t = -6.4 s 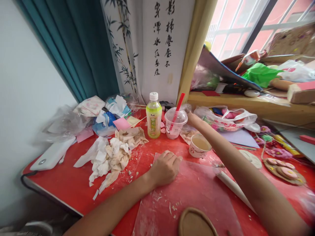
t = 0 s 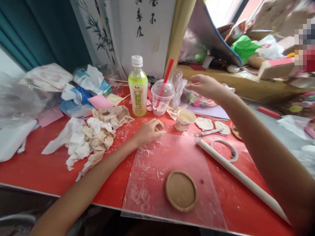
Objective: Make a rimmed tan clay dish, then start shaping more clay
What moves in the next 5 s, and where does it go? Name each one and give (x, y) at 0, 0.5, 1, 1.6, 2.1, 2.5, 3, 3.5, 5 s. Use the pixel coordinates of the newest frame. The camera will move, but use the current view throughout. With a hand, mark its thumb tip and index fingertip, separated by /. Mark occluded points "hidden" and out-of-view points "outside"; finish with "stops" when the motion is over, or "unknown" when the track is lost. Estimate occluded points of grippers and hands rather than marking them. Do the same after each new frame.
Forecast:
round rimmed tan clay dish: (181, 191) (181, 191) (181, 191) (183, 193) (184, 193) (185, 195) (192, 182) (199, 181) (230, 137)
left hand: (165, 132)/(163, 129) (176, 142)/(179, 140) (191, 180)/(195, 179) (188, 177)/(195, 180) (192, 187)/(200, 181) (194, 193)/(203, 195) (196, 173)/(205, 166) (192, 208)/(210, 167) (193, 169)/(200, 144)
right hand: (185, 89)/(189, 86) (196, 142)/(195, 146) (191, 139)/(187, 145) (190, 141)/(186, 146) (189, 141)/(185, 147) (189, 142)/(184, 147) (209, 154)/(182, 169) (224, 164)/(196, 163) (244, 123)/(231, 127)

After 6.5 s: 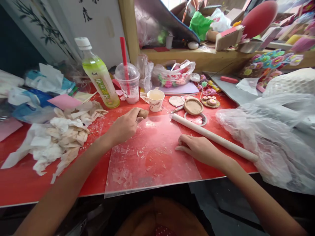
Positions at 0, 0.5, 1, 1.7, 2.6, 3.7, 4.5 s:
small lump of tan clay: (143, 114) (157, 140) (164, 144) (176, 154) (149, 150) hidden (154, 160)
left hand: (141, 118)/(141, 120) (157, 140)/(157, 146) (161, 144)/(160, 146) (173, 149)/(171, 154) (148, 149)/(149, 150) (185, 108)/(161, 136) (176, 104)/(159, 131)
right hand: (176, 148)/(183, 147) (164, 122)/(162, 121) (162, 126)/(161, 126) (161, 127)/(160, 126) (161, 128)/(160, 125) (163, 130)/(162, 128) (163, 130)/(162, 128)

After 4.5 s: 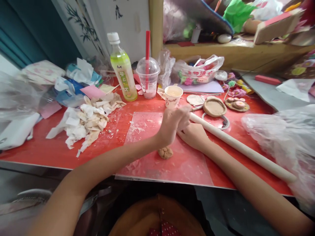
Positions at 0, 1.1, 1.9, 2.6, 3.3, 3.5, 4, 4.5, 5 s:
small lump of tan clay: (165, 152) (165, 152) (165, 152) (158, 139) (159, 128) stops
left hand: (197, 97)/(174, 125) (207, 111)/(180, 128) (197, 130)/(184, 139) (159, 137)/(161, 135) (168, 91)/(154, 112) (182, 96)/(164, 114) (184, 88)/(167, 108) (164, 83)/(157, 108) (159, 135)/(159, 122)
right hand: (176, 127)/(175, 125) (177, 126)/(175, 125) (178, 130)/(175, 126) (176, 126)/(175, 125) (176, 126)/(174, 124) (176, 126)/(174, 124) (176, 126)/(175, 125) (177, 126)/(175, 125) (171, 106)/(178, 94)

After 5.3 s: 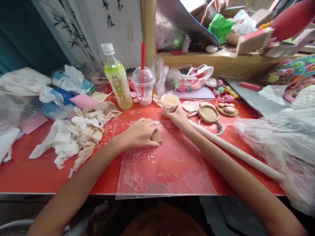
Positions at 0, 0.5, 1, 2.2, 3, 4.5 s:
small lump of tan clay: (157, 138) (159, 137) (159, 136) (155, 127) (160, 142) (160, 141)
white patterned paper cup: (170, 104) (168, 107) (173, 118) (175, 122) (181, 127) (180, 130)
left hand: (159, 143)/(156, 134) (161, 146)/(162, 133) (160, 143)/(160, 131) (158, 134)/(157, 122) (160, 150)/(163, 135) (154, 124)/(155, 124)
right hand: (163, 112)/(167, 101) (163, 113)/(162, 102) (168, 128)/(167, 113) (171, 131)/(172, 118) (177, 137)/(177, 122) (179, 141)/(176, 124)

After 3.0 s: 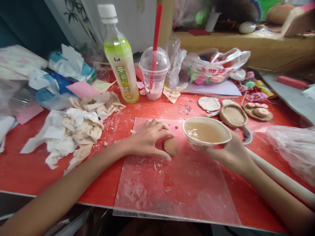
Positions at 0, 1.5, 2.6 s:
left hand: (171, 158)/(174, 138) (165, 125)/(166, 124) (165, 125)/(165, 125)

